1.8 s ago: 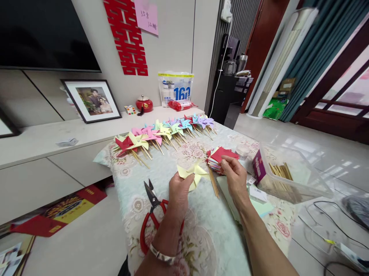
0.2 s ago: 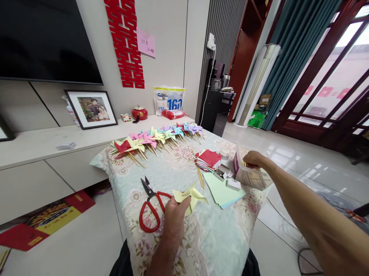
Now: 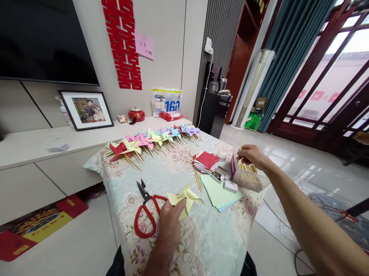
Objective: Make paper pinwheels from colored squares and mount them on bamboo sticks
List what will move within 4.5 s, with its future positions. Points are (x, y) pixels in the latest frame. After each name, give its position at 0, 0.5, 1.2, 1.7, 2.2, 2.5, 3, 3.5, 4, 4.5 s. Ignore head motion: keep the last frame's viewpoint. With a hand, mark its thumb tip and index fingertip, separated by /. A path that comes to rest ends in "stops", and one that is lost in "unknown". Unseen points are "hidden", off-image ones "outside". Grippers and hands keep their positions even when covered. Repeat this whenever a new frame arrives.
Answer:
yellow paper pinwheel: (186, 200) (179, 195) (187, 198) (198, 197) (187, 227) (187, 233) (191, 224) (189, 206) (193, 207) (194, 206)
bamboo stick: hidden (197, 198) (187, 202) (180, 205) (183, 200) (182, 205) (176, 213) (181, 199) (186, 200) (188, 200)
left hand: (186, 198)/(184, 194) (182, 195)/(181, 193) (190, 199)/(187, 195) (181, 194)/(185, 195) (173, 196)/(183, 199) (178, 193)/(179, 191) (179, 194)/(179, 196) (182, 196)/(181, 196) (188, 199)/(186, 199) (191, 202)/(188, 201)
right hand: (238, 156)/(237, 159) (193, 193)/(195, 198) (193, 198)/(193, 195) (199, 195)/(195, 189) (190, 224)/(188, 221) (189, 231)/(187, 228) (191, 222)/(194, 221) (187, 202)/(186, 205) (190, 200)/(187, 202) (191, 199)/(190, 202)

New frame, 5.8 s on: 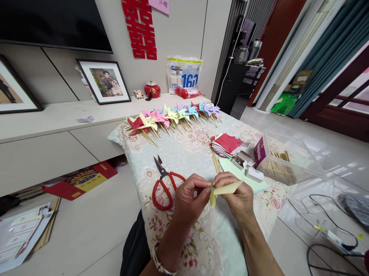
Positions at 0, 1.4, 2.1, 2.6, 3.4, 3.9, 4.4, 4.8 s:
yellow paper pinwheel: (223, 190) (224, 190) (207, 174) (209, 176) (220, 182) (203, 170) (200, 169) (204, 171)
bamboo stick: (211, 187) (209, 189) (201, 200) (202, 201) (212, 196) (201, 197) stops
left hand: (212, 187)/(212, 189) (213, 190)/(215, 191) (211, 182)/(214, 178) (217, 180)/(220, 182) (219, 191)/(216, 184) (208, 180)/(209, 174) (208, 181)/(207, 173) (210, 188)/(204, 173)
right hand: (217, 187)/(216, 189) (218, 186)/(216, 187) (220, 177)/(218, 166) (220, 177)/(215, 171) (220, 174)/(221, 179) (221, 179)/(218, 176) (212, 182)/(207, 173) (208, 183)/(211, 177)

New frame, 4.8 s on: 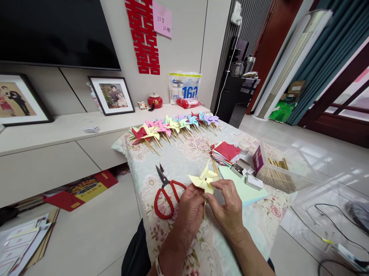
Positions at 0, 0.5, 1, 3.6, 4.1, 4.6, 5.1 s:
yellow paper pinwheel: (205, 179) (209, 181) (191, 161) (196, 119) stops
bamboo stick: (204, 204) (209, 202) (201, 180) (200, 126) stops
left hand: (210, 196)/(205, 181) (214, 197)/(211, 182) (201, 175)/(196, 170) unknown
right hand: (209, 191)/(211, 185) (211, 189)/(212, 186) (205, 190)/(201, 191) (200, 132)/(201, 131) (182, 171)/(182, 167) (211, 149)/(206, 148) (226, 152)/(224, 148)

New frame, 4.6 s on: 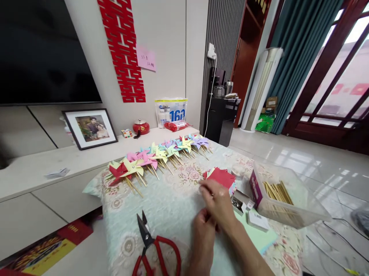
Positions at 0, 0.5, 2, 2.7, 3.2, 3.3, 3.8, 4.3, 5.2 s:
right hand: (203, 188)/(197, 185) (221, 183)/(218, 178) (218, 186)/(219, 179) (220, 184)/(215, 181) (211, 198)/(210, 191) (211, 197)/(210, 192) (211, 194)/(212, 188) (213, 188)/(216, 186) (218, 183)/(221, 174)

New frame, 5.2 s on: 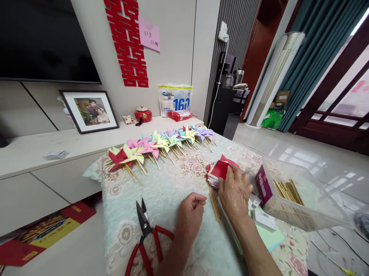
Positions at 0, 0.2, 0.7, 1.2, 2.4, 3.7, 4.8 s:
red paper square: (224, 168) (218, 155) (184, 192) (186, 195) (189, 202) (186, 201) (182, 203)
red-handled scissors: (147, 235) (147, 235) (129, 238) stops
left hand: (201, 206)/(206, 202) (193, 213)/(201, 209) (157, 236)/(170, 234) (174, 211)/(177, 191) (180, 205)/(181, 194) (187, 218)/(193, 207) (185, 224)/(193, 209)
right hand: (223, 177)/(227, 167) (212, 178)/(212, 166) (194, 210)/(185, 208) (198, 203)/(195, 202) (199, 201)/(195, 187) (200, 202)/(193, 192) (197, 205)/(194, 209)

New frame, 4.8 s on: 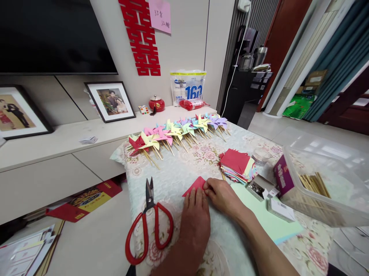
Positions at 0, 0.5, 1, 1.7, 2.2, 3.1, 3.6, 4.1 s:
red paper square: (196, 186) (197, 187) (199, 188) (206, 170) (201, 173) (208, 181) (209, 186) (210, 187)
left hand: (198, 205)/(205, 193) (197, 207)/(199, 196) (194, 207)/(198, 199) (206, 177)/(200, 176) (203, 175)/(197, 174) (208, 182)/(205, 180) (206, 183)/(207, 181) (203, 179)/(204, 178)
right hand: (210, 190)/(206, 193) (208, 194)/(206, 193) (210, 190)/(209, 182) (209, 176)/(211, 175) (205, 180)/(209, 177) (209, 180)/(209, 175) (214, 168)/(212, 165) (208, 179)/(210, 166)

